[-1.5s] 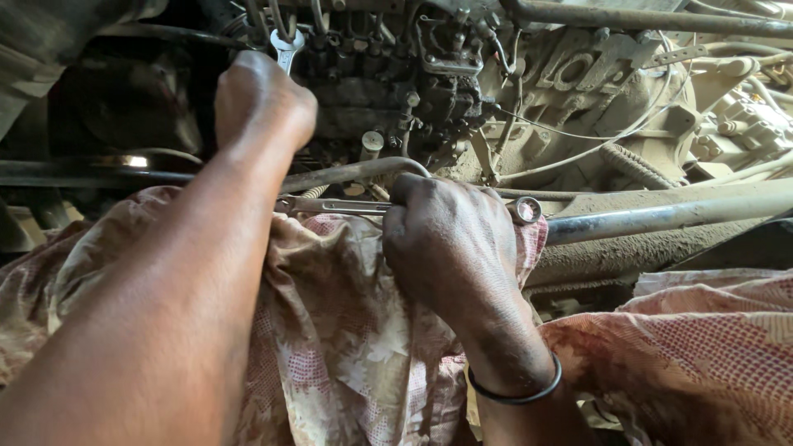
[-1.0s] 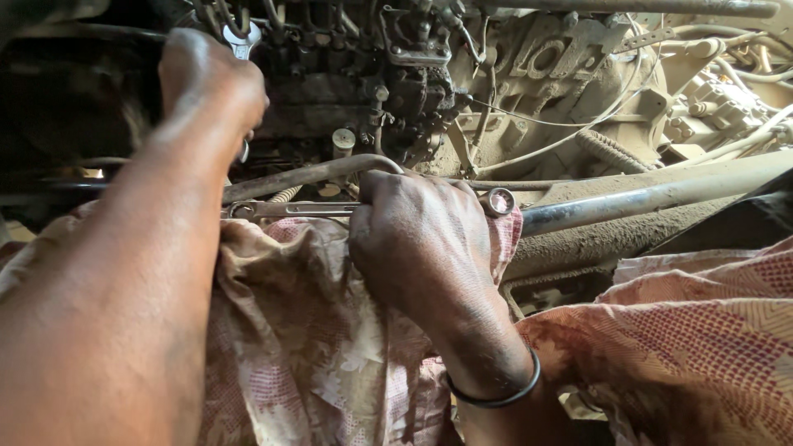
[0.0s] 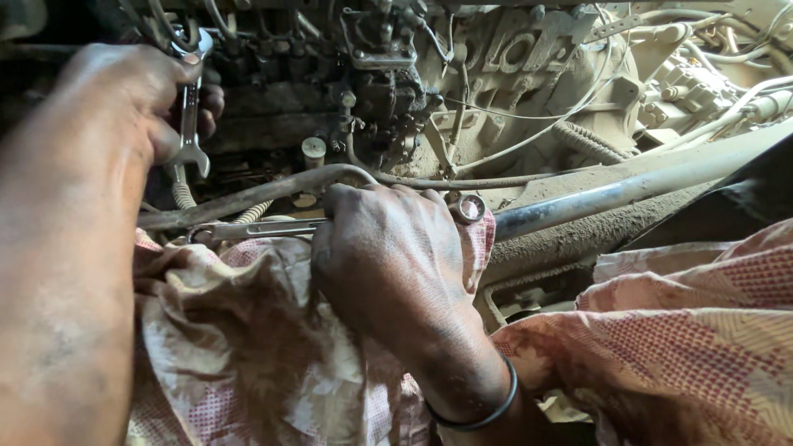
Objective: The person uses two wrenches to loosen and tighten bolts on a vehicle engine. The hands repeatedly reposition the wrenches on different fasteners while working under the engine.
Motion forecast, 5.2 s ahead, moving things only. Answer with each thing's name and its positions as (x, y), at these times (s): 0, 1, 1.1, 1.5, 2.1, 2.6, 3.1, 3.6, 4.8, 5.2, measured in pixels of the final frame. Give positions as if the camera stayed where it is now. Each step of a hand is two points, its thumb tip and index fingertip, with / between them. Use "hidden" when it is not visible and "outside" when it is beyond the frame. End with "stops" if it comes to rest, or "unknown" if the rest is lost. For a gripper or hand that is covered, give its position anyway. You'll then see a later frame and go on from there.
silver open-ended wrench: (190, 107) (191, 104) (189, 102) (192, 104) (196, 100) (191, 100) (208, 100) (213, 99) (209, 108) (202, 103)
long offset ring wrench: (336, 224) (338, 224) (336, 223) (338, 224) (337, 222) (337, 224) (366, 193) (313, 151) (220, 252) (188, 264)
left hand: (198, 59)/(216, 71) (192, 52)/(210, 73) (193, 51)/(211, 73) (197, 56)/(212, 70) (201, 49)/(216, 55) (198, 52)/(215, 51) (214, 68)/(230, 83) (214, 64)/(230, 76) (200, 92)/(225, 108) (200, 92)/(220, 106)
right hand: (334, 219)/(345, 229) (334, 221)/(346, 226) (332, 219)/(344, 226) (332, 217)/(345, 226) (330, 216)/(343, 222) (330, 217)/(347, 228) (358, 191)/(354, 191) (309, 142)/(296, 131) (223, 294)/(217, 219) (202, 311)/(188, 261)

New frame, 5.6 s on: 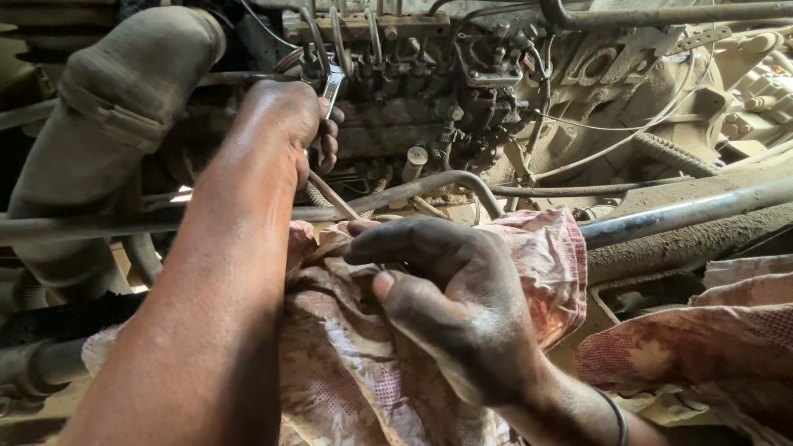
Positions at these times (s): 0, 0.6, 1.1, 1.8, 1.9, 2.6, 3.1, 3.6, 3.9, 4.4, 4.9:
silver open-ended wrench: (323, 114) (325, 116) (321, 116) (323, 112) (323, 112) (321, 116) (321, 115) (351, 129) (346, 132) (350, 133) (364, 113)
long offset ring wrench: (375, 243) (368, 248) (356, 252) (348, 249) (344, 249) (331, 254) (362, 240) (518, 203) (526, 195) stops
left hand: (321, 98)/(338, 116) (313, 102)/(328, 127) (317, 114)/(332, 141) (313, 108)/(328, 141) (311, 110)/(325, 142) (308, 115)/(325, 132) (325, 99)/(339, 119) (358, 111)/(368, 132) (353, 115)/(362, 138) (358, 121)/(360, 128) (365, 99)/(375, 112)
right hand: (383, 282)/(355, 248) (360, 293)/(336, 252) (346, 300)/(327, 242) (332, 305)/(320, 222) (330, 304)/(318, 218) (314, 310)/(320, 213) (365, 280)/(359, 225) (511, 202)/(477, 212) (519, 193)/(487, 185) (511, 197)/(480, 185) (507, 194)/(477, 183)

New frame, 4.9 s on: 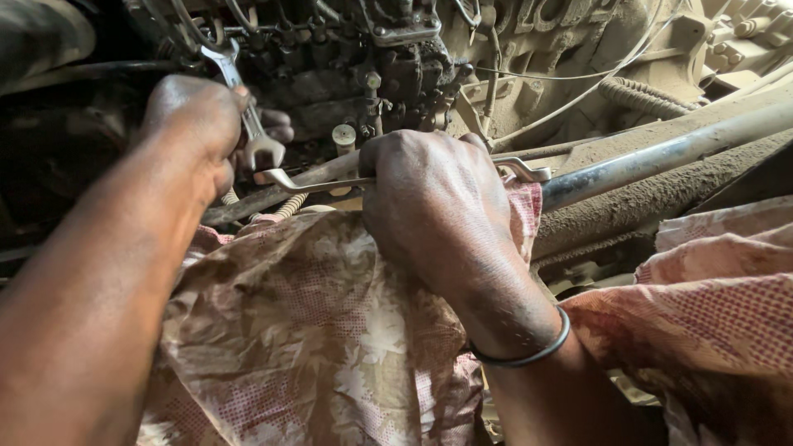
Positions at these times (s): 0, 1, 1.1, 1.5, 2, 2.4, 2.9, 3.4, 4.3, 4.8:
silver open-ended wrench: (243, 104) (253, 96) (252, 93) (249, 97) (250, 97) (253, 96) (247, 95) (251, 91) (251, 99) (256, 95)
long offset ring wrench: (405, 177) (400, 178) (400, 179) (397, 179) (396, 179) (398, 181) (394, 182) (396, 180) (422, 158) (392, 168)
left hand: (239, 88)/(257, 100) (256, 81)/(255, 88) (249, 79)/(255, 89) (240, 66)/(254, 76) (248, 71)/(249, 72) (245, 67)/(251, 73) (241, 68)/(253, 76) (236, 67)/(248, 67) (231, 70)/(241, 62) (231, 67)/(244, 61)
right hand: (384, 181)/(356, 172) (377, 186)/(346, 172) (373, 186)/(355, 175) (375, 188)/(356, 177) (373, 188)/(351, 174) (372, 189)/(343, 175) (372, 192)/(352, 175) (370, 190)/(354, 177) (403, 158)/(377, 157) (366, 162)/(351, 161)

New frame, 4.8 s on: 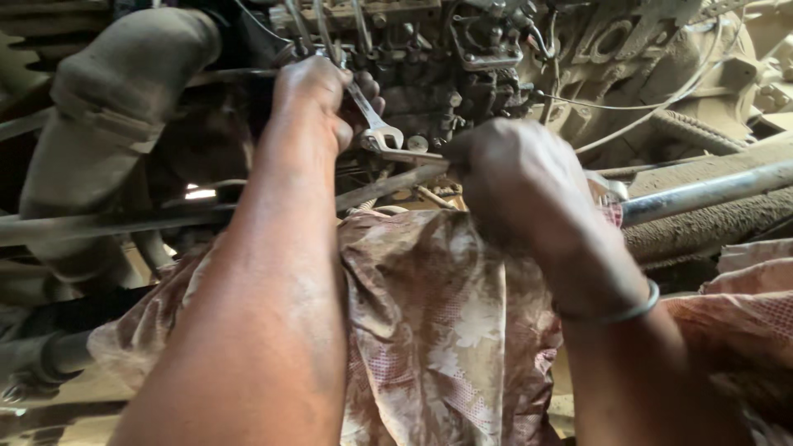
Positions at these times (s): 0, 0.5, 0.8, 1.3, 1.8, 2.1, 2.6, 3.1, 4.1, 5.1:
silver open-ended wrench: (358, 99) (350, 100) (353, 102) (347, 103) (347, 103) (353, 104) (365, 118) (320, 134) (356, 105) (356, 95)
long offset ring wrench: (489, 167) (465, 194) (470, 196) (451, 213) (448, 224) (453, 216) (489, 198) (485, 209) (480, 216) (480, 214)
left hand: (343, 73)/(353, 69) (357, 85)/(373, 93) (352, 92)/(371, 95) (354, 93)/(370, 94) (354, 95)/(370, 97) (361, 95)/(373, 97) (350, 105)/(367, 112) (324, 125)/(344, 132) (347, 96)/(363, 91) (344, 86)/(359, 81)
right hand: (469, 159)/(452, 159) (455, 187)/(448, 199) (479, 203)/(467, 196) (498, 205)/(453, 171) (480, 224)/(435, 194) (461, 212)/(429, 177) (508, 194)/(472, 190) (484, 215)/(464, 213) (476, 218)/(457, 213) (469, 221)/(457, 218)

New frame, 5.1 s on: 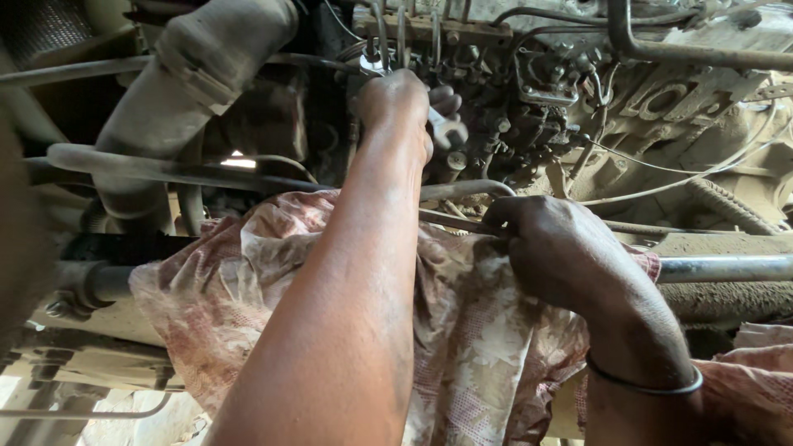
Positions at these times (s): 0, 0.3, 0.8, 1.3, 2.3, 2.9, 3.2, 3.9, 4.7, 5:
silver open-ended wrench: (415, 98) (376, 111) (327, 102) (383, 114) (344, 71) (368, 0) (340, 7) (434, 101) (422, 98) (372, 108)
long offset ring wrench: (511, 234) (513, 230) (515, 231) (514, 235) (515, 194) (378, 54) (347, 55) (328, 86) (343, 116) (333, 114)
left hand: (406, 87)/(421, 85) (383, 78)/(392, 93) (345, 80)/(338, 76) (383, 76)/(391, 83) (369, 57)/(361, 81) outside outside (345, 33)/(348, 60) (381, 78)/(374, 54) (353, 63)/(360, 53)
right hand: (499, 238)/(487, 233) (507, 236)/(490, 228) (514, 233)/(491, 222) (512, 232)/(493, 226) (526, 193)/(501, 174) (400, 18)/outside (346, 65)/(336, 61) (427, 109)/(436, 114) (408, 101)/(425, 100) (352, 114)/(354, 133)

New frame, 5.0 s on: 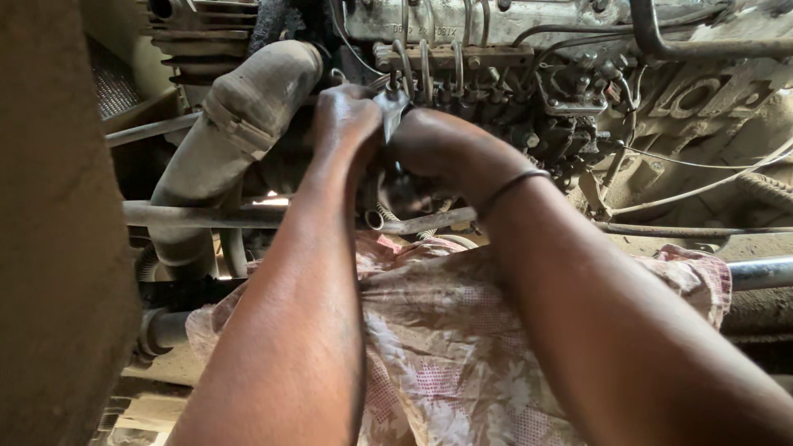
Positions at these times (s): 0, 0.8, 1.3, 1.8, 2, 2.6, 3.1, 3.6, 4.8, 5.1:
silver open-ended wrench: (395, 142) (465, 54) (468, 42) (482, 36) (476, 36) (467, 39) (470, 39) (417, 55) (450, 127) (445, 128)
long offset ring wrench: (357, 151) (444, 60) (445, 48) (455, 44) (452, 44) (447, 51) (450, 48) (406, 84) (362, 137) (355, 137)
left hand: (371, 101)/(376, 91) (370, 92)/(372, 87) (407, 97)/(391, 75) (386, 90)/(379, 76) (392, 96)/(384, 80) (395, 95)/(392, 79) (398, 96)/(385, 78) (359, 34)/(387, 65) (382, 106)/(378, 106) (377, 98)/(372, 102)
right hand: (377, 151)/(380, 168) (411, 50)/(419, 60) (425, 13)/(433, 14) (439, 14)/(439, 23) (432, 15)/(435, 29) (428, 27)/(435, 47) (429, 29)/(430, 37) (386, 82)/(388, 92) (436, 127)/(449, 128) (414, 126)/(433, 133)

